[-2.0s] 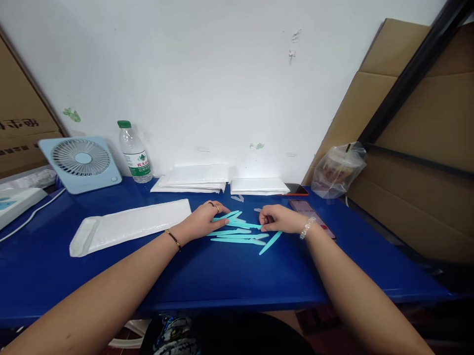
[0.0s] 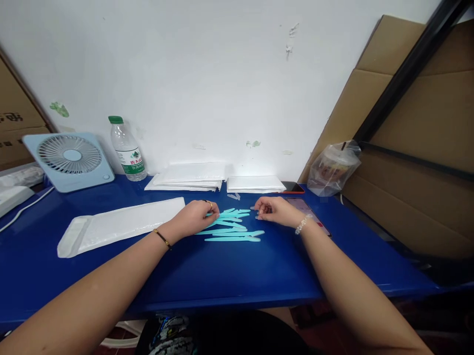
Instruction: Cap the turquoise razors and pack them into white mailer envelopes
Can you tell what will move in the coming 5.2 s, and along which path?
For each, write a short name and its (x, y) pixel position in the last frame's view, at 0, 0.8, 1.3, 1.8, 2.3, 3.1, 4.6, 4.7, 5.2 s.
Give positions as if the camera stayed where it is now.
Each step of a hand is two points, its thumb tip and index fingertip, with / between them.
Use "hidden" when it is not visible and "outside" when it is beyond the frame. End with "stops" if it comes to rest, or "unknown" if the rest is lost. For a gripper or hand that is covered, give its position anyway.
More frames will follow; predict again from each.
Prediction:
left hand: (220, 215)/(218, 220) (225, 221)/(218, 227) (231, 241)/(226, 237) (222, 234)/(216, 236) (221, 232)/(218, 234) (225, 228)/(223, 228) (225, 223)/(217, 226) (226, 222)/(217, 226) (228, 224)/(226, 219)
right hand: (258, 218)/(256, 212) (256, 220)/(258, 219) (252, 244)/(254, 239) (259, 226)/(261, 224) (243, 233)/(246, 232) (241, 231)/(242, 228) (251, 218)/(253, 221) (250, 218)/(249, 216) (257, 216)/(255, 213)

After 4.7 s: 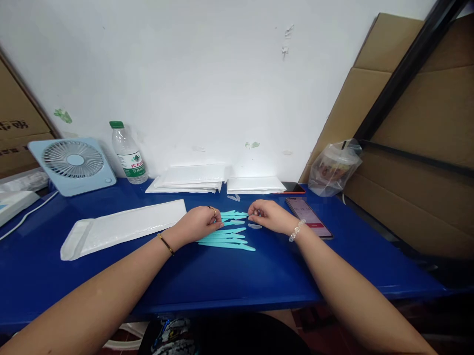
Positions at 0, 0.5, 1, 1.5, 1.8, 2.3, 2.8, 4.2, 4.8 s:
clear razor cap: hidden hidden hidden hidden (252, 213) (244, 209) (237, 212) hidden hidden
left hand: (226, 224)/(217, 228) (228, 226)/(226, 221) (225, 223)/(229, 215) (218, 218)/(218, 217) (221, 221)/(217, 220) (219, 214)/(216, 217) (223, 214)/(220, 215) (220, 214)/(217, 216) (219, 214)/(216, 216)
right hand: (250, 220)/(249, 217) (257, 217)/(255, 214) (265, 205)/(260, 206) (263, 206)/(257, 204) (256, 212)/(256, 212) (248, 209)/(247, 211) (243, 211)/(239, 212) (252, 203)/(250, 206) (251, 208)/(249, 204)

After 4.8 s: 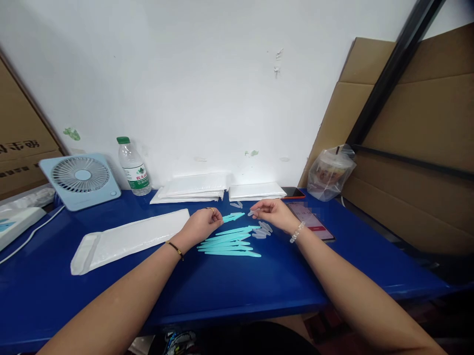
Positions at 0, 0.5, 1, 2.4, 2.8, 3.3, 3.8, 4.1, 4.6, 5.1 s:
turquoise razor: hidden hidden hidden hidden hidden hidden hidden (234, 233) (230, 224) (231, 222)
clear razor cap: (251, 214) (242, 218) hidden hidden hidden hidden hidden hidden hidden hidden
clear razor cap: hidden hidden (267, 226) (257, 212) (257, 211) (251, 215) hidden hidden hidden hidden
clear razor cap: hidden hidden hidden hidden hidden hidden (261, 224) (260, 220) (255, 216) (254, 215)
left hand: (223, 221)/(220, 223) (228, 222)/(225, 224) (226, 230)/(225, 230) (220, 218)/(218, 224) (219, 218)/(217, 223) (222, 218)/(219, 224) (220, 220)/(218, 219) (228, 236)/(224, 238) (223, 225)/(219, 228) (223, 224)/(218, 227)
right hand: (254, 214)/(252, 211) (245, 221)/(242, 216) (270, 226)/(268, 226) (260, 211)/(259, 209) (259, 210)/(259, 209) (253, 216)/(250, 214) (264, 226)/(265, 225) (263, 222)/(265, 222) (257, 215)/(256, 215) (257, 213)/(258, 215)

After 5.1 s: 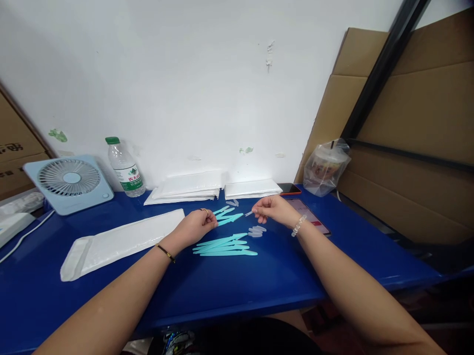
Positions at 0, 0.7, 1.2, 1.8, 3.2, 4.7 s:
left hand: (218, 223)/(214, 226) (217, 220)/(216, 223) (225, 232)/(218, 238) (222, 225)/(217, 232) (218, 229)/(217, 233) (223, 234)/(220, 236)
right hand: (252, 211)/(253, 213) (246, 213)/(246, 215) (260, 226)/(261, 225) (250, 219)/(250, 220) (254, 227)/(254, 227) (247, 235)/(249, 234)

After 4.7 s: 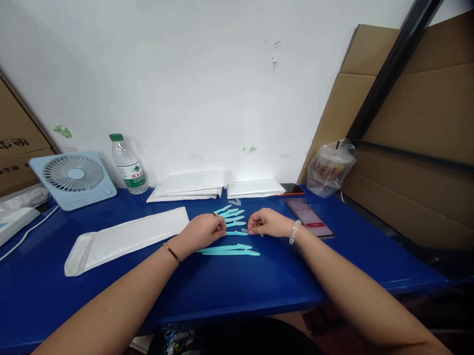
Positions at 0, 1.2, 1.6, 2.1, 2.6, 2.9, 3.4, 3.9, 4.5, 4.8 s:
turquoise razor: (232, 252) (232, 252) (232, 252) (232, 252) (232, 252) (232, 250) (221, 223) (229, 220) hidden hidden
left hand: (225, 232)/(222, 235) (223, 239)/(223, 241) (224, 238)/(221, 239) (221, 224)/(217, 226) (221, 229)/(221, 226) (228, 252)/(227, 247) (223, 227)/(223, 222) (221, 223)/(221, 220) (226, 240)/(221, 206) (222, 228)/(211, 206)
right hand: (250, 234)/(251, 234) (244, 203)/(241, 205) (251, 212)/(255, 212) (246, 219)/(246, 219) (239, 204)/(237, 205) (236, 202)/(235, 203) unknown

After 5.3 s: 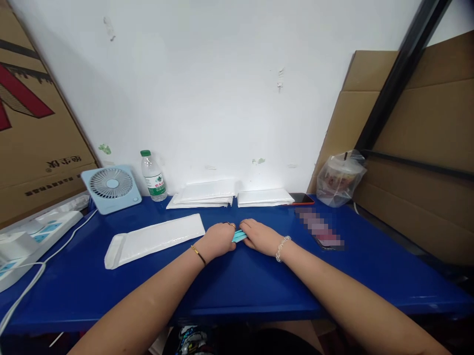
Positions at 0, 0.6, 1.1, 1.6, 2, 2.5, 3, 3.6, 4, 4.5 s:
white bubble mailer envelope: (154, 240) (154, 240) (154, 240) (184, 230) (215, 219) (231, 265) (239, 243) (242, 235) (234, 244) (227, 261)
bunch of turquoise razors: (238, 236) (244, 225) (260, 264) (293, 248) (275, 247) (289, 250) (362, 216) (273, 201) hidden hidden
left hand: (233, 243)/(233, 235) (257, 236)/(254, 239) (283, 301)/(270, 286) unknown
right hand: (245, 238)/(240, 233) (238, 216)/(232, 218) (250, 261)/(245, 260) (279, 239)/(277, 242) (259, 248)/(261, 234) (272, 255)/(281, 254) (354, 195)/(340, 210) (252, 199)/(248, 188) (234, 184)/(233, 169) (239, 202)/(232, 178)

